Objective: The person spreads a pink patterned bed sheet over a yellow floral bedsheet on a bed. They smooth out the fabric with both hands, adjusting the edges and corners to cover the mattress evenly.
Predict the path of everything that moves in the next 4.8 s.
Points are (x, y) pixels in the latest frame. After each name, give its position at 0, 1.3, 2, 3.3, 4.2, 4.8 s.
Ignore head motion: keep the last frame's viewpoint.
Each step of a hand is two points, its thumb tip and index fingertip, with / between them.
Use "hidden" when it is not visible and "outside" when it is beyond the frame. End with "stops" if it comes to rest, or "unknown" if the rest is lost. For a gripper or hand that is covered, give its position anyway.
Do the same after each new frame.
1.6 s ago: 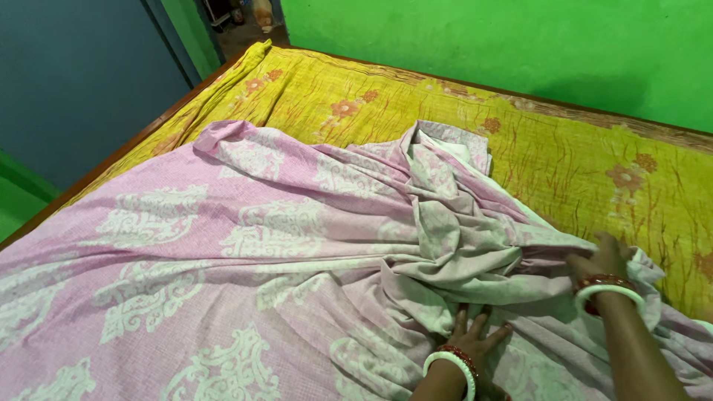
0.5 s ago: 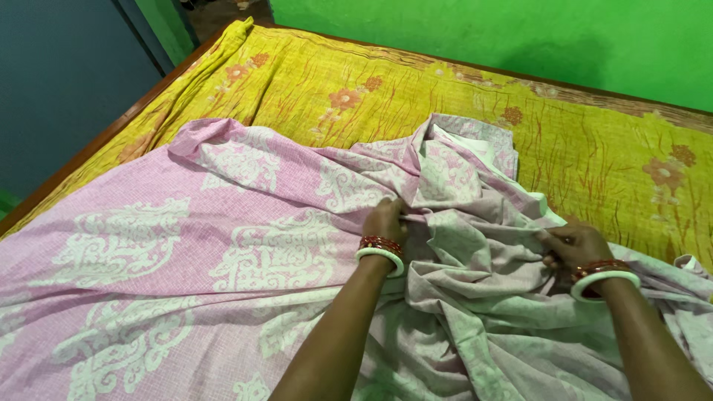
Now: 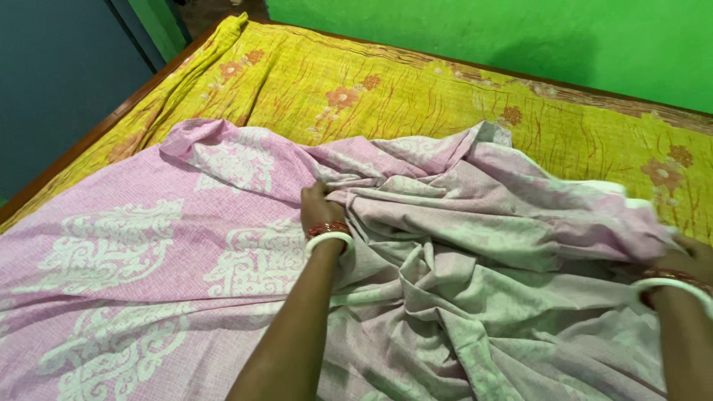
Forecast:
pink patterned bed sheet: (334, 284) (316, 283) (325, 284) (331, 282) (331, 287) (330, 307)
left hand: (331, 199)/(329, 188) (369, 220)/(370, 212) (411, 248)/(407, 213) (424, 247)/(424, 216) (471, 293)/(457, 244) outside/(479, 356)
right hand: (613, 223)/(633, 214) (482, 227)/(489, 222) (589, 261)/(597, 258) (527, 259)/(529, 237) (560, 265)/(633, 254) outside

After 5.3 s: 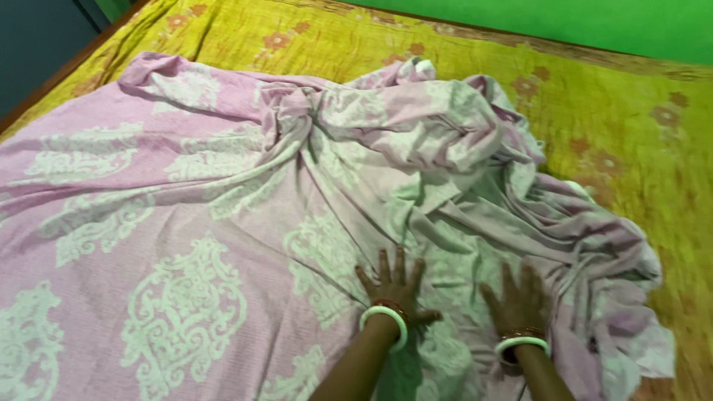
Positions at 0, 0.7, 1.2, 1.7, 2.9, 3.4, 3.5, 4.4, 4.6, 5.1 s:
pink patterned bed sheet: (301, 212) (311, 249) (305, 251) (305, 278) (312, 267) (324, 264) (332, 258) (332, 250) (325, 240) (334, 236)
left hand: (441, 319)/(420, 258) outside/(498, 355) outside/(477, 392) outside outside/(588, 368) outside outside/(579, 366) (595, 360)/(596, 345) (557, 324)/(550, 304) (546, 318)/(527, 284)
right hand: (481, 287)/(505, 262) (532, 396)/(514, 351) (566, 376)/(572, 360) (558, 378)/(549, 354) outside (643, 340)/(630, 325) (689, 334)/(676, 318) (608, 338)/(615, 321) (624, 352)/(628, 337) (562, 284)/(599, 246)

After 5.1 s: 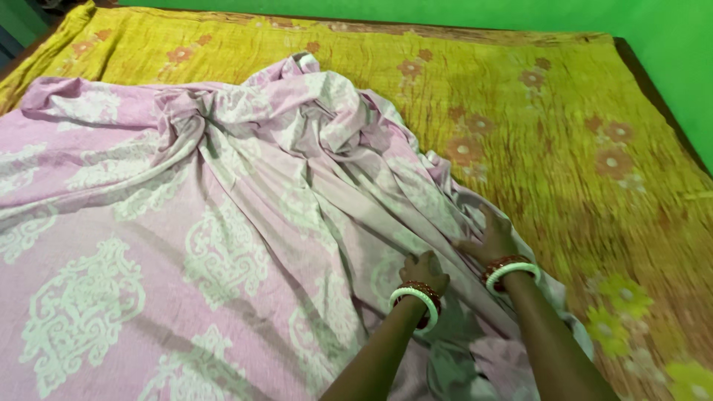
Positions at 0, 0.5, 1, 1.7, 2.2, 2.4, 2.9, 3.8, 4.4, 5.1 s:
pink patterned bed sheet: (239, 234) (244, 232) (264, 216) (245, 220) (250, 226) (253, 223) (269, 223) (269, 221) (262, 225) (277, 235)
left hand: (447, 279)/(431, 252) (446, 265)/(414, 232) (461, 261)/(441, 220) (465, 267)/(461, 257) (452, 280)/(444, 223) (450, 283)/(443, 222) (453, 279)/(442, 223) (506, 342)/(495, 281) (504, 331)/(491, 297) (567, 280)/(536, 268)
right hand: (456, 244)/(484, 205) (473, 224)/(505, 214) (495, 215)/(526, 199) (417, 180)/(436, 157) (460, 178)/(489, 150) (467, 181)/(497, 153) (501, 165)/(533, 142) (494, 264)/(500, 226) (535, 289)/(539, 260) (604, 297)/(600, 275)

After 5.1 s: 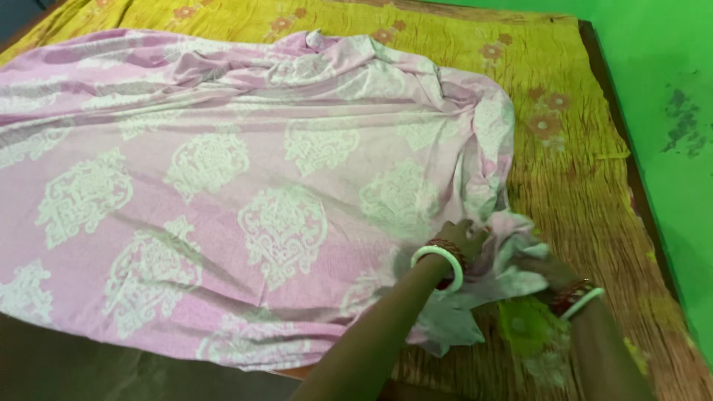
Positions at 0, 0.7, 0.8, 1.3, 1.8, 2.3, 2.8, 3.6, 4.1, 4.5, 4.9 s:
pink patterned bed sheet: (251, 178) (252, 167) (254, 169) (261, 173) (259, 173) (259, 177) (259, 181) (275, 183) (287, 199) (298, 197) (292, 186)
left hand: (487, 228)/(470, 224) (514, 297)/(493, 253) (519, 296)/(505, 253) (544, 255)/(523, 232) (543, 287)/(549, 254) (516, 320)/(508, 301) (540, 280)/(518, 261) (557, 312)/(567, 293) (494, 283)/(487, 268) (486, 285)/(483, 248) (487, 315)/(493, 247)
right hand: (524, 252)/(529, 238) (522, 260)/(521, 243) (545, 242)/(538, 218) (548, 253)/(538, 260) (571, 250)/(564, 236) (606, 272)/(604, 258) (544, 282)/(540, 268) (561, 265)/(567, 240) (596, 255)/(627, 229) (544, 229)/(568, 202) (527, 207)/(550, 182)

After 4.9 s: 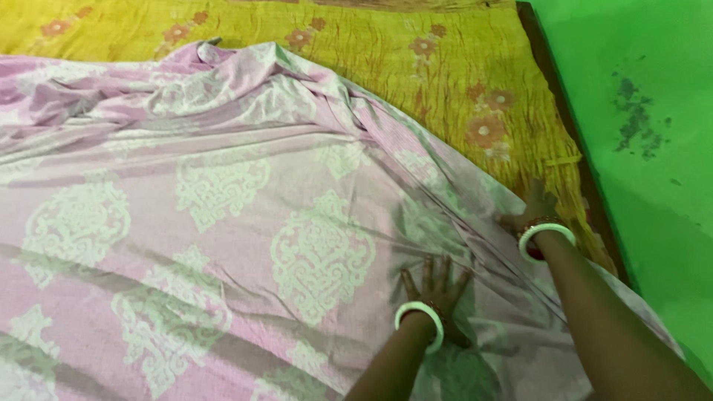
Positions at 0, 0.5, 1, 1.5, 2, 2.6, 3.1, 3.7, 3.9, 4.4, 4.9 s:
pink patterned bed sheet: (228, 223) (238, 217) (270, 212) (273, 208) (269, 212) (288, 223) (310, 244) (281, 259) (280, 260) (295, 284) (307, 310)
left hand: (465, 352)/(466, 268) (486, 343)/(473, 263) (527, 310)/(494, 240) (518, 284)/(487, 233) (511, 283)/(486, 232) (521, 283)/(490, 233) (569, 360)/(550, 304) (599, 370)/(572, 357) (640, 361)/(617, 354) outside/(665, 365) (620, 348)/(603, 330)
right hand: (501, 214)/(523, 182) (489, 228)/(506, 194) (572, 167)/(618, 126) (506, 180)/(535, 132) (539, 153)/(572, 121) (482, 225)/(496, 197) (556, 311)/(555, 278) (605, 365)/(603, 335) (607, 363)/(605, 342) outside outside

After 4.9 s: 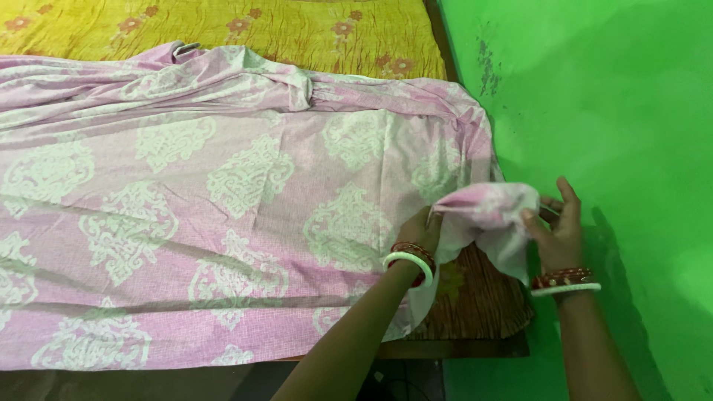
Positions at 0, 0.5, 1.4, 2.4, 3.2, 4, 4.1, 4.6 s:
pink patterned bed sheet: (223, 195) (224, 204) (219, 206) (222, 189) (230, 189) (241, 184) (241, 186) (214, 200)
left hand: (439, 210)/(438, 207) (510, 256)/(502, 234) (445, 260)/(439, 252) (390, 292)/(399, 280) (399, 292)/(410, 286) (413, 309)/(414, 297) (419, 306)/(420, 290) (430, 291)/(426, 265)
right hand: (525, 214)/(560, 183) (520, 236)/(516, 224) (463, 272)/(457, 251) (450, 294)/(442, 286) (454, 286)/(441, 275) (501, 336)/(485, 314) (491, 311)/(482, 295) (514, 272)/(513, 244)

